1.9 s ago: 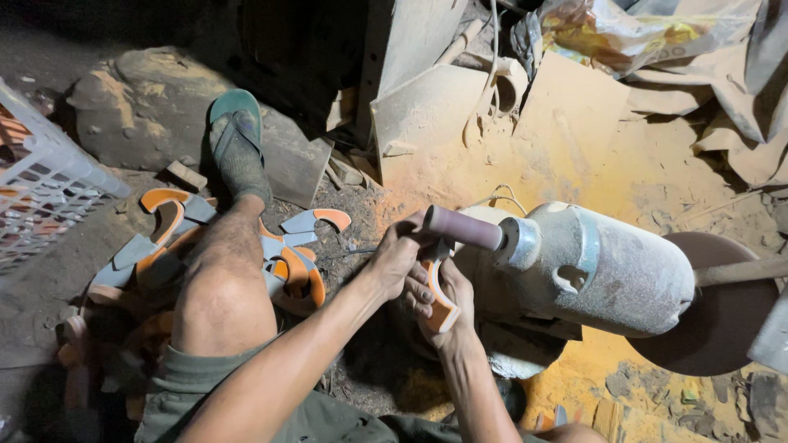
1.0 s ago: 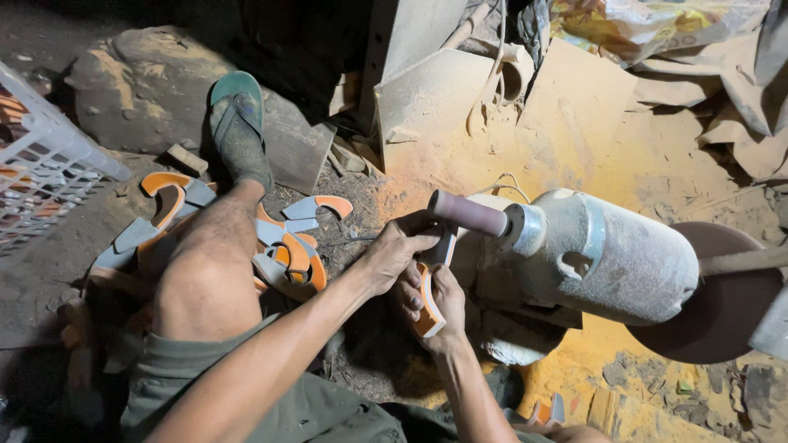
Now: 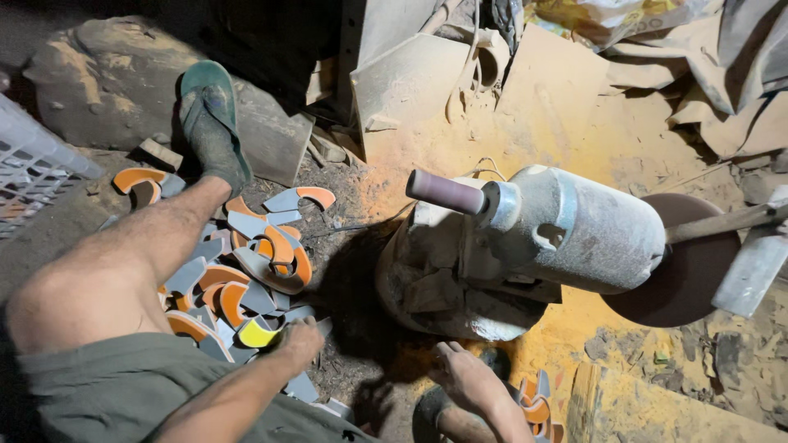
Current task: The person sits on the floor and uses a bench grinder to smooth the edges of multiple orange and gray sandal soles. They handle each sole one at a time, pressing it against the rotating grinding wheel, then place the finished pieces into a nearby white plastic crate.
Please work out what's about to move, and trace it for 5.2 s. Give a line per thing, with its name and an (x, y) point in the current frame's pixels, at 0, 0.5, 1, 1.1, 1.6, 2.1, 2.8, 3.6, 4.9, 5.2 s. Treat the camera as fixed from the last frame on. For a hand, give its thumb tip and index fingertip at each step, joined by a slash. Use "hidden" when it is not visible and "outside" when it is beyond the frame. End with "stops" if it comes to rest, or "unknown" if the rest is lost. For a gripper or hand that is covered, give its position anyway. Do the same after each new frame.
yellow and gray curved sole piece: (266, 331) (336, 300) (426, 281) (440, 271) (424, 240) (420, 232) (425, 209) (425, 211) (411, 231) (422, 203)
left hand: (303, 348)/(306, 336) (334, 257)/(346, 248) (372, 287)/(379, 274) (381, 299)/(387, 290) (425, 220)/(438, 217) (422, 208)/(435, 209) (417, 176)/(423, 179) (418, 177)/(427, 180) (415, 206)/(422, 199) (415, 170)/(417, 173)
right hand: (435, 377)/(441, 356) (379, 333)/(405, 297) (397, 296)/(404, 269) (401, 282)/(398, 277) (395, 264)/(401, 255) (401, 269)/(404, 254) (405, 236)/(408, 248) (405, 241)/(407, 253) (372, 254)/(371, 246) (392, 237)/(391, 238)

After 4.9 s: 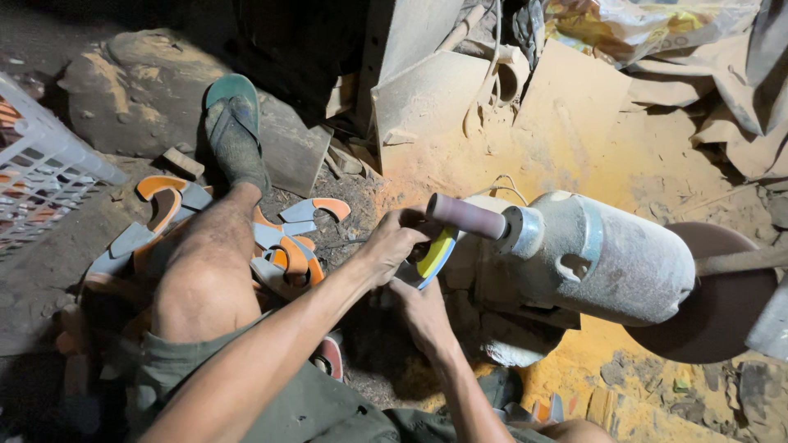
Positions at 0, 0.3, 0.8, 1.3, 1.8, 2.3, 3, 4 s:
yellow and gray curved sole piece: (433, 260) (446, 233) (451, 209) (431, 262) (421, 272) (436, 242) (443, 235) (442, 278)
left hand: (437, 233)/(445, 226) (438, 197)/(441, 199) (441, 183)/(443, 191) (432, 233)/(441, 226) (435, 245)/(441, 240) (432, 204)/(437, 208) (438, 194)/(442, 199) (428, 245)/(448, 249)
right hand: (391, 280)/(391, 271) (413, 264)/(411, 265) (421, 257)/(414, 259) (392, 284)/(390, 278) (366, 279)/(366, 268) (400, 264)/(398, 266) (408, 254)/(402, 259) (452, 294)/(444, 297)

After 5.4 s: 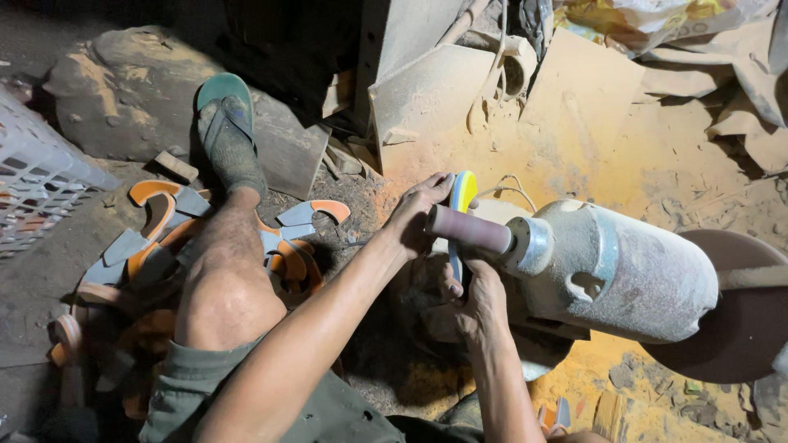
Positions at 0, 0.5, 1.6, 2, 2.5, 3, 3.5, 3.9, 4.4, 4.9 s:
yellow and gray curved sole piece: (458, 236) (453, 277) (448, 266) (452, 238) (446, 275) (449, 289) (437, 291) (437, 277) (437, 271) (437, 296)
left hand: (448, 176)/(464, 179) (441, 233)/(453, 232) (433, 201)/(454, 208) (444, 179)/(447, 181) (439, 228)/(454, 228) (444, 260)/(458, 255) (435, 242)/(442, 265) (430, 243)/(435, 256) (437, 224)/(448, 231) (436, 247)/(446, 265)
right hand: (466, 256)/(453, 258) (470, 280)/(457, 301) (462, 266)/(444, 283) (453, 255)/(444, 264) (454, 281)/(436, 291) (461, 301)/(441, 301) (454, 266)/(426, 275) (454, 252)/(427, 262) (443, 259)/(429, 264) (454, 275)/(425, 278)

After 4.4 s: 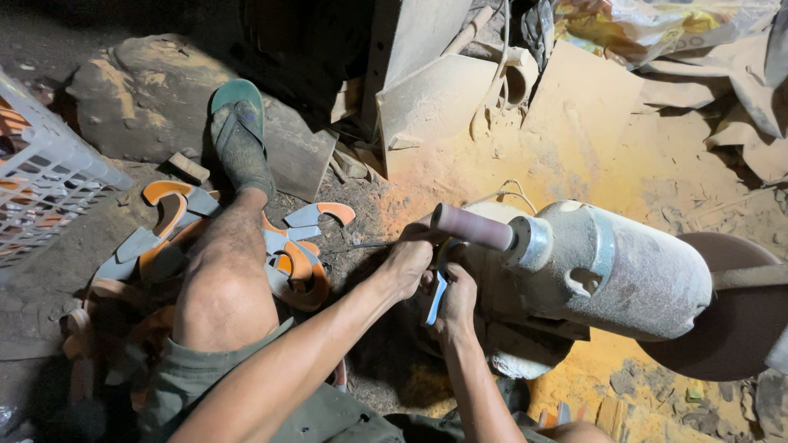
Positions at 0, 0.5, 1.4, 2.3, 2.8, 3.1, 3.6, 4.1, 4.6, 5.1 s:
yellow and gray curved sole piece: (441, 273) (440, 296) (471, 216) (478, 211) (465, 235) (461, 241) (459, 244) (453, 255) (470, 231) (454, 273)
left hand: (442, 228)/(452, 234) (440, 248)/(450, 267) (448, 226)/(461, 218) (457, 218)/(467, 206) (442, 244)/(455, 244) (452, 222)/(466, 214) (452, 237)/(462, 233) (436, 247)/(448, 233) (454, 214)/(462, 211) (437, 254)/(448, 268)
right hand: (447, 262)/(433, 266) (458, 276)/(430, 278) (438, 255)/(433, 267) (445, 250)/(440, 269) (437, 275)/(438, 281) (445, 270)/(461, 276) (449, 272)/(465, 282) (455, 280)/(454, 282) (452, 260)/(460, 261) (465, 298)/(460, 297)

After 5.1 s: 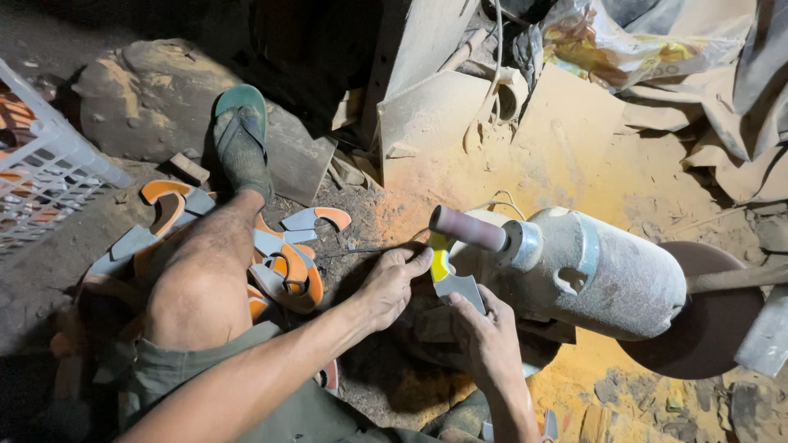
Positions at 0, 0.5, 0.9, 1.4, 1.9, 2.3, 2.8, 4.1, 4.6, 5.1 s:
yellow and gray curved sole piece: (445, 271) (461, 240) (461, 235) (449, 253) (444, 271) (434, 285) (431, 269) (440, 264) (446, 242) (443, 246)
left hand: (428, 254)/(439, 267) (442, 220)/(447, 220) (443, 214)/(450, 213) (432, 246)/(440, 232) (428, 249)/(438, 257) (414, 265)/(416, 262) (426, 205)/(437, 217) (438, 203)/(446, 212) (434, 177)/(440, 177) (437, 182)/(444, 187)
right hand: (454, 293)/(450, 293) (450, 262)/(446, 263) (448, 256)/(444, 262) (458, 279)/(453, 272) (455, 294)/(449, 290) (454, 308)/(445, 305) (445, 281)/(428, 280) (445, 277)/(430, 274) (459, 254)/(444, 260) (453, 257)/(441, 263)

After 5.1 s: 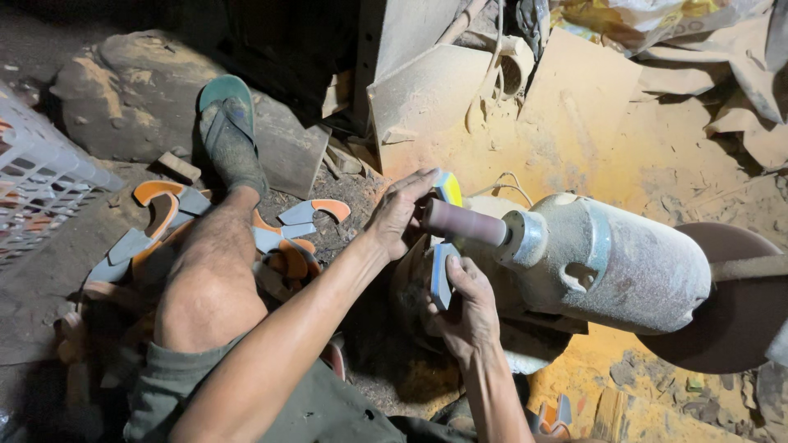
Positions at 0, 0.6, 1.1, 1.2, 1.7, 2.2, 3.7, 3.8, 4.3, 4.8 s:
yellow and gray curved sole piece: (445, 242) (452, 279) (449, 247) (448, 252) (451, 275) (445, 253) (426, 275) (419, 254) (461, 214) (469, 207)
left hand: (436, 173)/(444, 178) (446, 219)/(450, 227) (449, 181)/(454, 203) (454, 187)/(459, 207) (448, 216)/(455, 226) (447, 179)/(460, 184) (427, 236)/(441, 234) (421, 213)/(437, 208) (435, 223)/(445, 220) (447, 216)/(456, 208)
right hand: (455, 255)/(442, 260) (445, 291)/(432, 286) (452, 260)/(435, 256) (451, 264)/(437, 261) (450, 289)/(436, 287) (455, 272)/(440, 263) (443, 271)/(409, 289) (416, 281)/(404, 294) (420, 254)/(421, 260) (425, 248)/(421, 261)

